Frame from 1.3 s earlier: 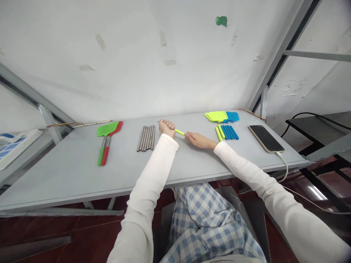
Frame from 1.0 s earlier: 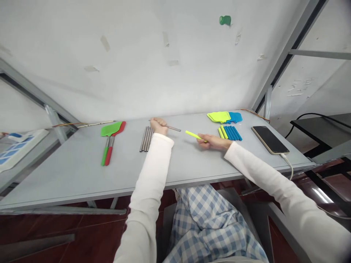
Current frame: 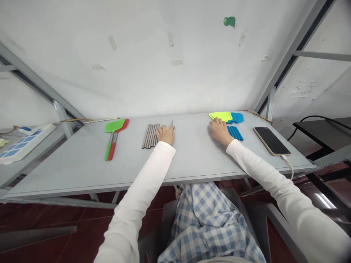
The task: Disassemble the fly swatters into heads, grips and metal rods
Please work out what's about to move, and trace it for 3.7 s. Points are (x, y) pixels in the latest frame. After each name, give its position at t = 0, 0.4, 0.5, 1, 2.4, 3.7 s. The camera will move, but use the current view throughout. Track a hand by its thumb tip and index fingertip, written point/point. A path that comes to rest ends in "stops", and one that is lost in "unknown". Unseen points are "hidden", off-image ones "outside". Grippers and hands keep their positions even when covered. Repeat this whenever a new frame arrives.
metal rod: (170, 128) (162, 131) (160, 132) (159, 135) stops
red swatter head: (125, 124) (125, 124) (125, 124) (125, 124) (209, 103) (206, 104)
red grip: (112, 151) (112, 151) (112, 151) hidden (204, 151) (200, 152)
metal rod: (115, 137) (115, 137) (115, 137) hidden (206, 129) (203, 131)
left hand: (172, 133)/(174, 128) (164, 137)/(165, 131) (163, 137)/(164, 132) (128, 140)/(123, 135) (207, 119)/(208, 122) (206, 122)/(206, 123)
right hand: (215, 129)/(211, 125) (218, 129)/(212, 127) (218, 129)/(212, 127) (209, 130)/(206, 131) (212, 109)/(216, 107) (202, 112)/(212, 103)

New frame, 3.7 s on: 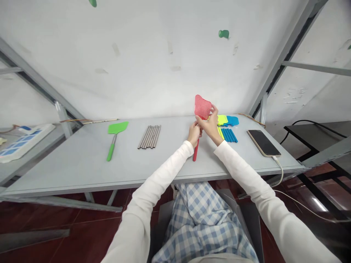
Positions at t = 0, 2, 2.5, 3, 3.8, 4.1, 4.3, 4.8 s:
red swatter head: (202, 107) (200, 100) (205, 103) (213, 103) (204, 97) (204, 90) (208, 90) (201, 100)
red grip: (196, 151) (194, 151) (193, 154) (204, 164) (201, 159) (198, 162) (190, 165) (190, 183)
metal rod: (199, 132) (198, 126) (199, 132) (209, 133) (204, 125) (203, 123) (201, 126) (197, 142)
right hand: (198, 115)/(208, 106) (204, 110)/(204, 110) (209, 110)/(208, 116) (222, 101)/(220, 112) (215, 94)/(212, 103) (216, 89)/(213, 99) (217, 89)/(216, 100) (206, 94)/(205, 102)

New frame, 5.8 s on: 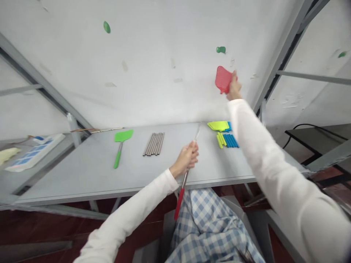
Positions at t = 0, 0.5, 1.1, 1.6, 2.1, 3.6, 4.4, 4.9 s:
red swatter head: (223, 79) (211, 124) (207, 125) stops
red grip: (179, 204) (188, 183) (191, 183) (192, 154) (190, 139) (201, 140) (214, 140) (214, 140)
metal rod: (191, 156) (184, 137) (190, 140) (205, 124) (198, 123) (208, 125) (211, 127) (196, 127)
left hand: (193, 128)/(189, 140) (184, 123)/(182, 133) (190, 126)/(188, 135) (199, 132)/(203, 136) (194, 136)/(194, 144) (204, 135)/(200, 143) (204, 140)/(207, 139) (195, 138)/(194, 142)
right hand: (230, 73)/(221, 80) (213, 113)/(214, 117) (209, 110)/(210, 117) (212, 94)/(216, 100) (204, 108)/(201, 115) (214, 104)/(211, 117) (212, 110)/(212, 112) (198, 113)/(200, 118)

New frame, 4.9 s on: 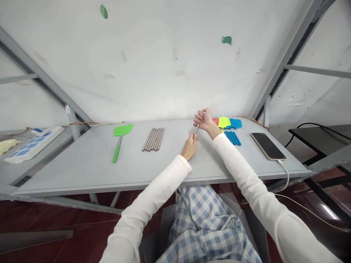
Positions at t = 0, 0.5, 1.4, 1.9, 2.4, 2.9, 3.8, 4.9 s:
metal rod: (199, 125) (175, 132) (169, 134) (158, 136) (156, 139) stops
green swatter head: (123, 130) (123, 130) (123, 130) (123, 130) (123, 131) (132, 128) (146, 105) (201, 115)
green grip: (116, 153) (116, 153) (116, 153) (116, 153) hidden hidden hidden (207, 152)
metal rod: (120, 141) (120, 141) (120, 141) (120, 141) (120, 141) (128, 138) (139, 125) (204, 135)
left hand: (197, 136)/(196, 140) (175, 139)/(176, 137) (170, 141)/(174, 135) (156, 144)/(159, 138) (121, 145)/(116, 143) (138, 140)/(125, 141) (141, 131)/(137, 126) (204, 130)/(205, 131)
right hand: (201, 110)/(202, 116) (200, 117)/(196, 118) (198, 135)/(195, 134) (197, 138)/(195, 137) (197, 138)/(195, 137) (197, 138)/(195, 137) (194, 136)/(192, 134) (198, 121)/(205, 116)

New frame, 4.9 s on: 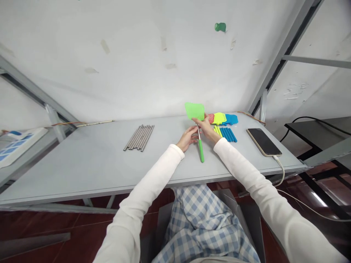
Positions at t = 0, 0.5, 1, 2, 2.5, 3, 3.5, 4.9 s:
green swatter head: (195, 111) (191, 113) (203, 113) (193, 112) (197, 113) (203, 107) hidden (210, 118)
green grip: (201, 151) (203, 149) (189, 154) (191, 154) (193, 155) (193, 160) (193, 194) (198, 140)
metal rod: (199, 133) (197, 132) (196, 135) (192, 135) (195, 135) (198, 135) (199, 156) (175, 120)
left hand: (199, 127)/(200, 127) (196, 125)/(197, 126) (199, 126)/(199, 129) (196, 123)/(191, 128) (200, 124)/(194, 130) (204, 121)/(202, 124) (207, 136)/(203, 144) (160, 98)/(170, 101)
right hand: (192, 118)/(200, 112) (194, 116)/(195, 118) (194, 121)/(196, 125) (189, 120)/(192, 119) (198, 112)/(197, 121) (201, 110)/(202, 118) unknown

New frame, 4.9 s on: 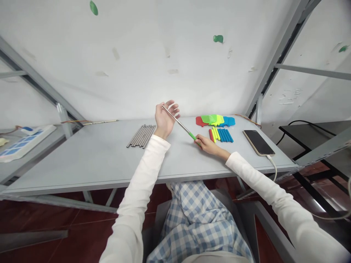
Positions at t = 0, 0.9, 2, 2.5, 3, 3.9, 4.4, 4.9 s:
green grip: (195, 139) (189, 138) (194, 135) (190, 147) (170, 142) (209, 138) stops
metal rod: (175, 119) (171, 128) (203, 127) (207, 121) (177, 138) hidden hidden hidden
bunch of metal rods: (141, 136) (141, 136) (141, 136) (141, 136) (141, 136) (142, 135) (140, 135) (130, 139)
left hand: (162, 100)/(171, 103) (164, 115)/(169, 129) (196, 132)/(197, 137) (192, 140)/(188, 147) (172, 147)/(175, 137) (157, 139)/(153, 133) (151, 136)/(139, 131) (141, 139)/(127, 137)
right hand: (196, 140)/(197, 144) (189, 141)/(191, 142) (206, 113)/(206, 122) (208, 106)/(214, 111) (176, 128)/(174, 131) (205, 132)/(199, 130) (249, 143)/(263, 132) (252, 149)/(265, 143)

